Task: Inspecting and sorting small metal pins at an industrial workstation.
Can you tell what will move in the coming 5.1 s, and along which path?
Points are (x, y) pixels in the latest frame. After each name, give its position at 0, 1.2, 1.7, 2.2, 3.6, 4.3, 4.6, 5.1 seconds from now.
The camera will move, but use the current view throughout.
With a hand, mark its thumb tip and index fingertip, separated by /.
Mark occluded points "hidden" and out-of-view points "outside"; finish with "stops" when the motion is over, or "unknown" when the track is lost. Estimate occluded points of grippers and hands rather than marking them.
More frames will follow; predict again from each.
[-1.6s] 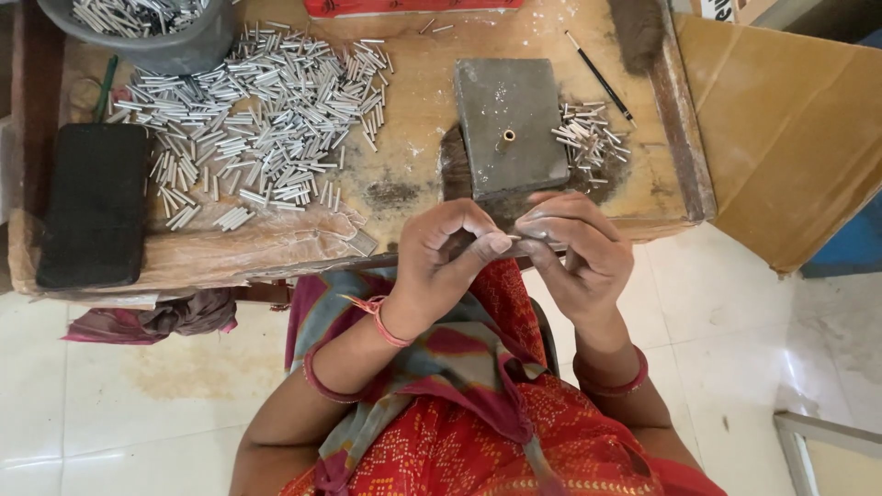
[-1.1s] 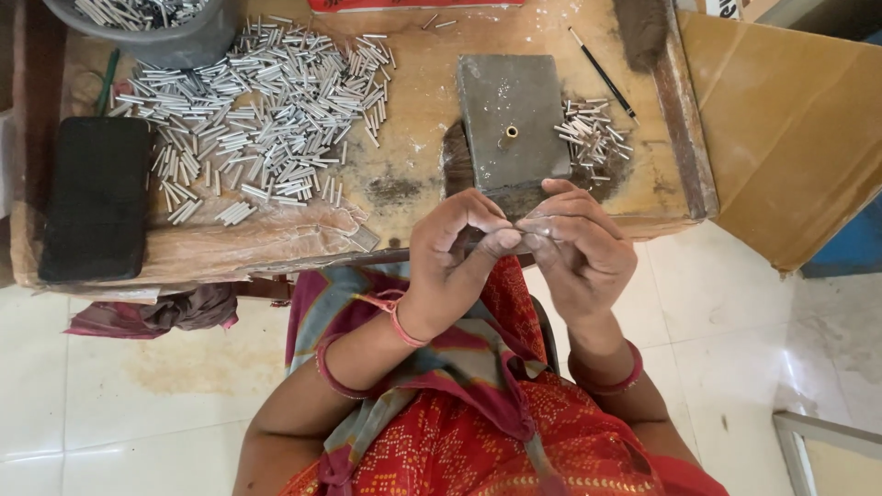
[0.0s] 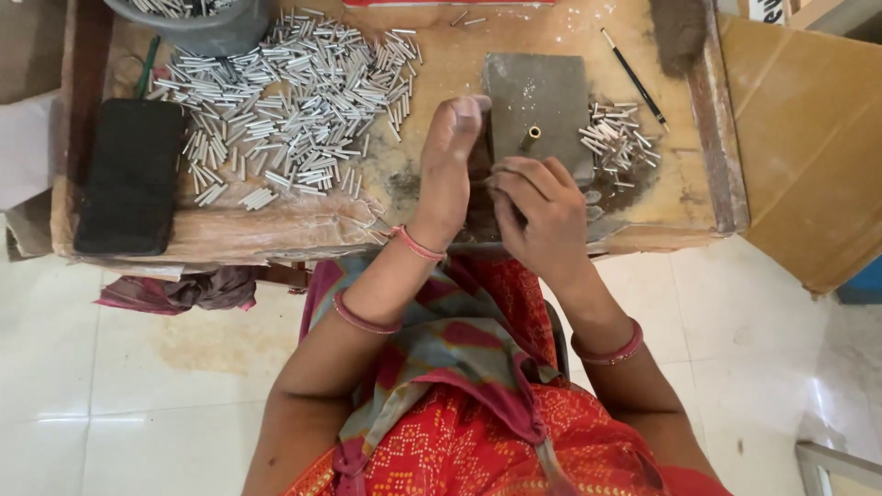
left hand: (471, 105)/(485, 104) (505, 232)/(512, 205) (498, 225)/(497, 215) (456, 209)/(453, 207) (482, 218)/(491, 202) (513, 263)/(522, 238) (522, 253)/(522, 248) (524, 259)/(514, 252)
right hand: (505, 180)/(505, 171) (532, 216)/(525, 212) (507, 245)/(516, 225) (503, 209)/(506, 199) (514, 228)/(516, 219) (543, 263)/(533, 239) (557, 258)/(557, 247) (551, 258)/(549, 250)

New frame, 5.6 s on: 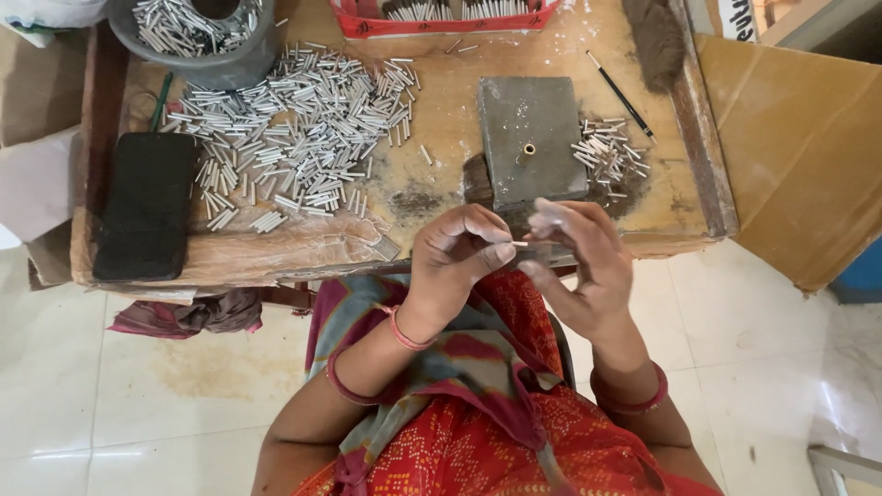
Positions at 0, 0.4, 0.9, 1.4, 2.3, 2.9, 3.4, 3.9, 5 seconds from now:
small silver metal pin: (518, 244) (527, 249) (531, 249) (536, 255) (532, 251) hidden hidden hidden hidden
left hand: (511, 252)/(500, 245) (516, 251)/(510, 250) (521, 254)/(512, 249) (528, 255)/(514, 258) (526, 255)/(513, 256) (511, 246)/(503, 149) (467, 116)/(466, 101) (438, 96)/(463, 86) (451, 196)/(458, 169)
right hand: (528, 251)/(538, 220) (534, 255)/(545, 235) (540, 251)/(550, 244) (540, 259)/(553, 253) (549, 256)/(548, 247) (606, 158)/(614, 151) (474, 209)/(474, 195) (468, 199)/(467, 183) (476, 190)/(477, 181)

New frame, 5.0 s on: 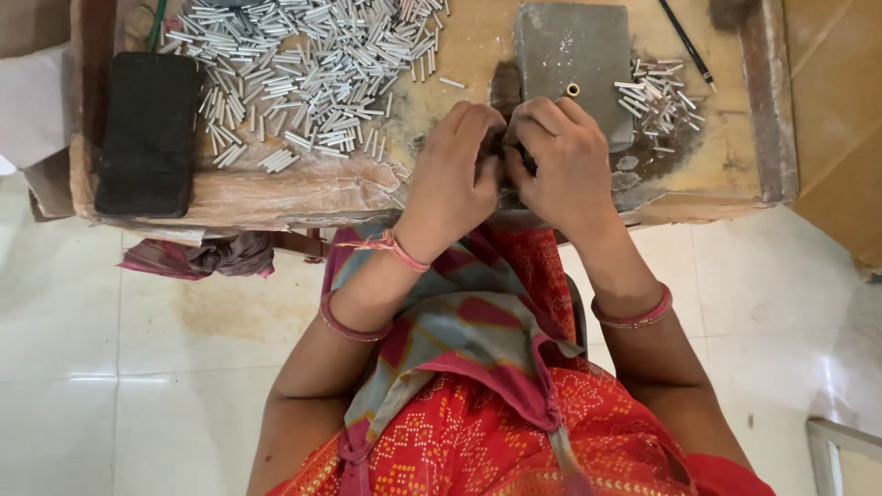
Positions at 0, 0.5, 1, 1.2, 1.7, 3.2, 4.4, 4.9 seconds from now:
small silver metal pin: (452, 83) (452, 83) (452, 83) (452, 83) (452, 83) hidden (559, 282) (558, 284)
left hand: (485, 155)/(496, 125) (501, 163)/(501, 146) (504, 170)/(515, 160) (497, 209)/(527, 189) (535, 266)/(540, 261) (543, 275)/(564, 259) (548, 289)/(539, 281) (549, 292)/(540, 282)
right hand: (513, 150)/(515, 140) (543, 174)/(548, 164) (533, 217)/(540, 204) (540, 219)/(548, 206) (540, 278)/(543, 255) (573, 258)/(562, 253) (586, 289)/(589, 286) (577, 292)/(579, 291)

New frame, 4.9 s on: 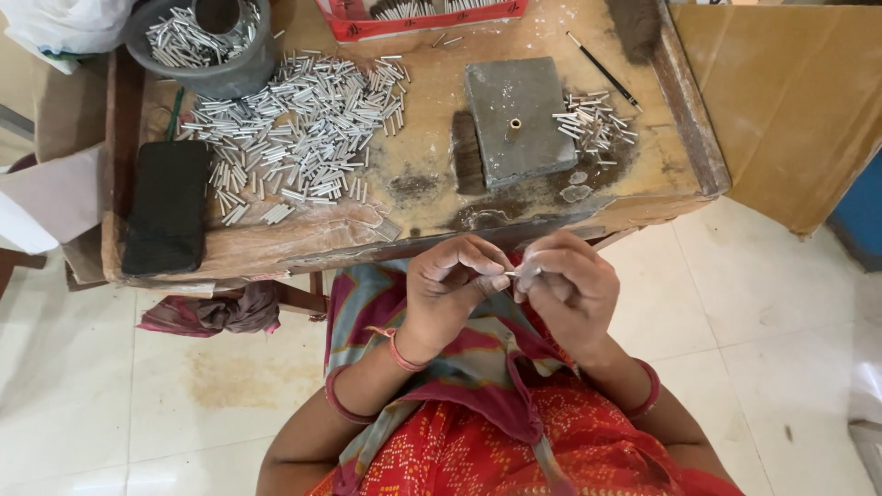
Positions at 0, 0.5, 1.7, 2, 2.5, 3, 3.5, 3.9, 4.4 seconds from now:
left hand: (505, 284)/(493, 273) (502, 282)/(492, 270) (507, 272)/(497, 277) (511, 273)/(500, 275) (497, 237)/(487, 234) (459, 200)/(449, 145) (451, 188)/(456, 160) (460, 184)/(460, 173) (461, 189)/(462, 179)
right hand: (526, 279)/(524, 274) (518, 275)/(517, 252) (523, 280)/(529, 272) (523, 278)/(527, 269) (515, 223)/(513, 216) (533, 152)/(536, 146) (477, 181)/(478, 173) (481, 179)/(483, 168) (495, 240)/(496, 222)

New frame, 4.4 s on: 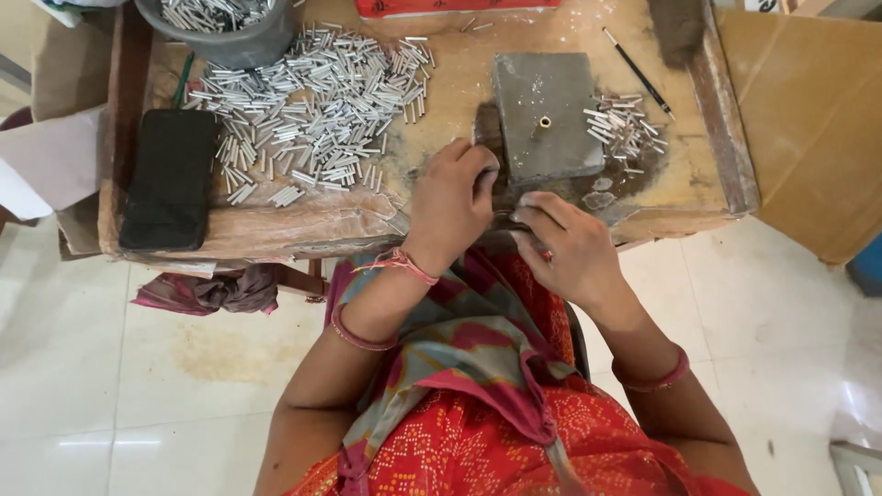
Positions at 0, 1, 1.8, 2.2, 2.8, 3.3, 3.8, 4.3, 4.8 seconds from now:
small silver metal pin: hidden hidden hidden hidden hidden (533, 253) (542, 263) (534, 257) (547, 264)
left hand: (487, 178)/(489, 167) (527, 260)/(525, 251) (382, 171)/(376, 161) (451, 216)/(463, 196) (527, 260)/(542, 245) (527, 270)/(537, 265) (533, 269)/(523, 263) (528, 264)/(517, 257) (539, 270)/(527, 262)
right hand: (518, 233)/(521, 214) (530, 277)/(536, 247) (509, 261)/(513, 252) (510, 251)/(513, 242) (558, 251)/(552, 245) (556, 274)/(554, 264) (566, 266)/(563, 253) (568, 266)/(565, 257) (572, 265)/(567, 260)

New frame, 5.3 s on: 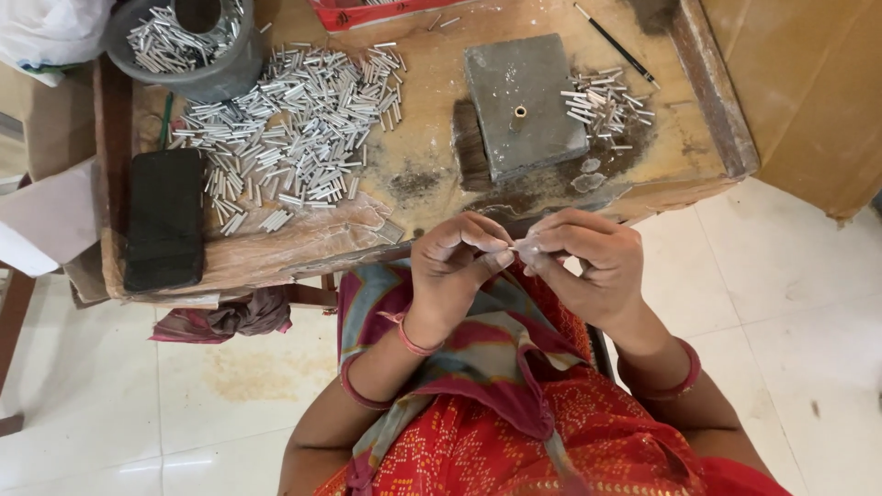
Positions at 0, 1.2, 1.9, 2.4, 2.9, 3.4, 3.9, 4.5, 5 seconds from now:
small silver metal pin: (513, 248) (529, 258) (507, 218) hidden hidden hidden hidden hidden hidden
left hand: (508, 257)/(493, 250) (523, 264)/(511, 262) (503, 230)/(486, 225) (459, 184)/(444, 126) (443, 168)/(450, 140) (456, 173)/(455, 156) (495, 210)/(486, 206) (383, 169)/(379, 145) (413, 199)/(417, 173)
right hand: (532, 252)/(532, 245) (540, 259)/(547, 249) (521, 206)/(518, 200) (523, 132)/(520, 125) (476, 157)/(475, 151) (488, 152)/(489, 149) (511, 228)/(504, 215) (485, 234)/(488, 224) (490, 233)/(493, 222)

